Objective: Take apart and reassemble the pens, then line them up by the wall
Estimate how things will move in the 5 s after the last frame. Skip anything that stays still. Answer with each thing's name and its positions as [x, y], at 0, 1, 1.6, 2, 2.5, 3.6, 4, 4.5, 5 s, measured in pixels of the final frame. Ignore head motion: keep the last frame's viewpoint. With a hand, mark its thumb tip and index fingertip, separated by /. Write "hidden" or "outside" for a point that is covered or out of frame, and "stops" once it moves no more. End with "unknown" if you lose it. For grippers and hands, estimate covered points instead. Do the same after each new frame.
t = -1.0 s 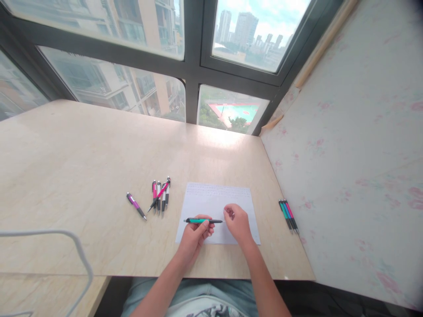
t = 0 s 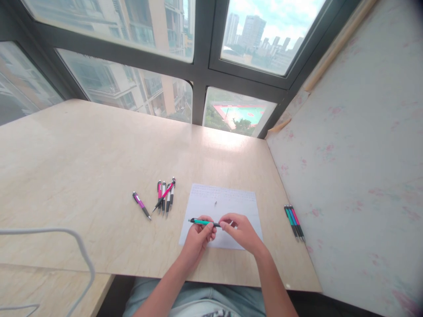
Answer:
black rubber grip sleeve: [217, 225] [219, 203] stops
thin black pen tube: [223, 224] [219, 223] [224, 227] [223, 228] [224, 228] [224, 226] [223, 225] [238, 224] [227, 204]
left hand: [214, 225]/[213, 223] [209, 224]/[211, 221] [214, 225]/[215, 224] [214, 225]/[216, 224] [214, 225]/[215, 223] [212, 225]/[215, 223] [209, 223]/[211, 222] stops
right hand: [223, 223]/[220, 226] [224, 205]/[222, 206] [230, 226]/[228, 237] [230, 227]/[227, 232] [233, 226]/[231, 240] [231, 229]/[228, 231] [230, 229]/[227, 223] [248, 226]/[245, 225] [232, 206]/[230, 208]

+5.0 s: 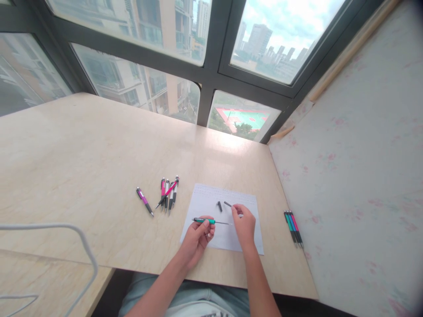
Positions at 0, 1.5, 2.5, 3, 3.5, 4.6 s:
thin ink refill: [221, 223] [226, 225] [236, 237] [229, 210] stops
small metal spring: hidden [238, 228] [226, 208] hidden hidden hidden
small pink clicker piece: hidden [218, 222] [220, 224] [220, 223] [223, 225] [236, 219]
right hand: [233, 208]/[232, 209] [243, 224]/[241, 228] [245, 241]/[243, 247] [234, 213]/[231, 214] [227, 222]/[219, 227] [239, 220]/[235, 220]

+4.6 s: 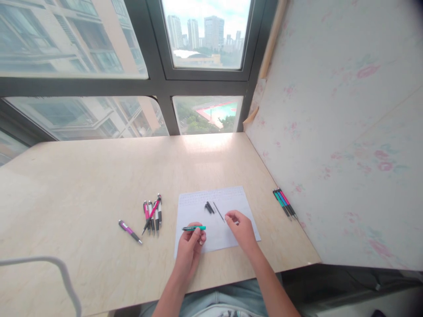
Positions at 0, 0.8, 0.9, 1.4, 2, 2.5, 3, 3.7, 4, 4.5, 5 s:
teal pen barrel: [194, 228] [202, 231] [205, 231] [228, 211] [228, 210] [228, 210] [228, 210] [201, 236] [195, 233] stops
small pink clicker piece: [226, 217] hidden hidden hidden hidden hidden hidden hidden hidden [220, 207] [207, 235]
left hand: [200, 229]/[200, 227] [209, 233]/[208, 232] [212, 235]/[211, 235] [205, 237]/[207, 234] [208, 239]/[211, 239] [206, 236]/[209, 238] [205, 238]/[208, 238] [207, 235]/[210, 236] [197, 232]/[202, 233] stops
right hand: [228, 217]/[226, 219] [213, 229]/[210, 235] [212, 231]/[209, 236] [235, 217]/[235, 217] [241, 220]/[239, 224] [242, 221]/[240, 224] [232, 217]/[232, 217] [213, 234]/[216, 247] [225, 212]/[223, 210] [222, 208]/[220, 210] [209, 238]/[207, 238]

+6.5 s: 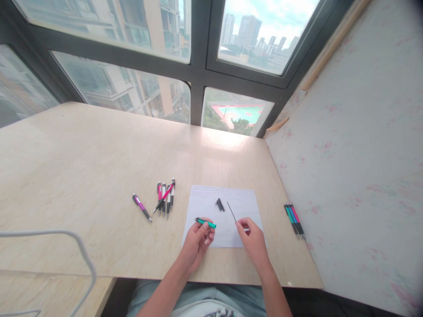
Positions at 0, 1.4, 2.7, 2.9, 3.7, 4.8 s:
thin ink refill: [232, 212] [223, 228] [221, 222] stops
right hand: [238, 223]/[237, 228] [234, 216]/[231, 211] [240, 222]/[239, 224] [243, 226]/[242, 229] [241, 227]/[239, 230] [235, 223]/[233, 222]

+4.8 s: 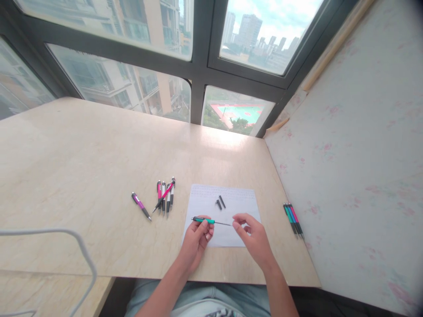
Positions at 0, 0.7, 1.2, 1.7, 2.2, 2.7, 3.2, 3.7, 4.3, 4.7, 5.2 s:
teal pen barrel: [204, 220] [204, 220] [205, 220] [207, 221] [208, 222] stops
thin black pen tube: [222, 202] [223, 200] [247, 223] [240, 229] [227, 227] [229, 230] stops
left hand: [208, 222]/[209, 221] [208, 223]/[209, 220] [209, 222]/[210, 220] [212, 224]/[212, 221] [213, 225]/[214, 223] [215, 228]/[217, 226] stops
right hand: [236, 222]/[233, 221] [226, 204]/[227, 205] [253, 229]/[250, 227] [248, 234]/[244, 232] [234, 232]/[230, 231] [237, 227]/[236, 244] [236, 228]/[234, 241] [234, 229]/[233, 237] [234, 228]/[234, 245] stops

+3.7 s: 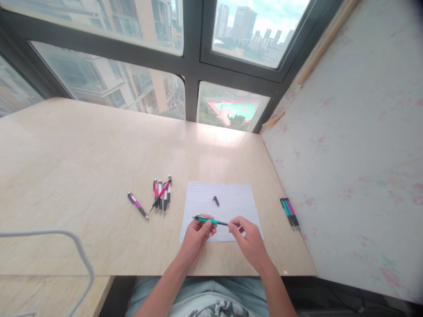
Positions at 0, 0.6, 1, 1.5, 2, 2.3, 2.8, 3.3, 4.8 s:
right hand: [231, 225]/[230, 232] [231, 223]/[232, 240] [230, 226]/[230, 239] [231, 225]/[232, 239] [229, 227]/[230, 239] [229, 227]/[230, 241] [229, 228]/[225, 231] stops

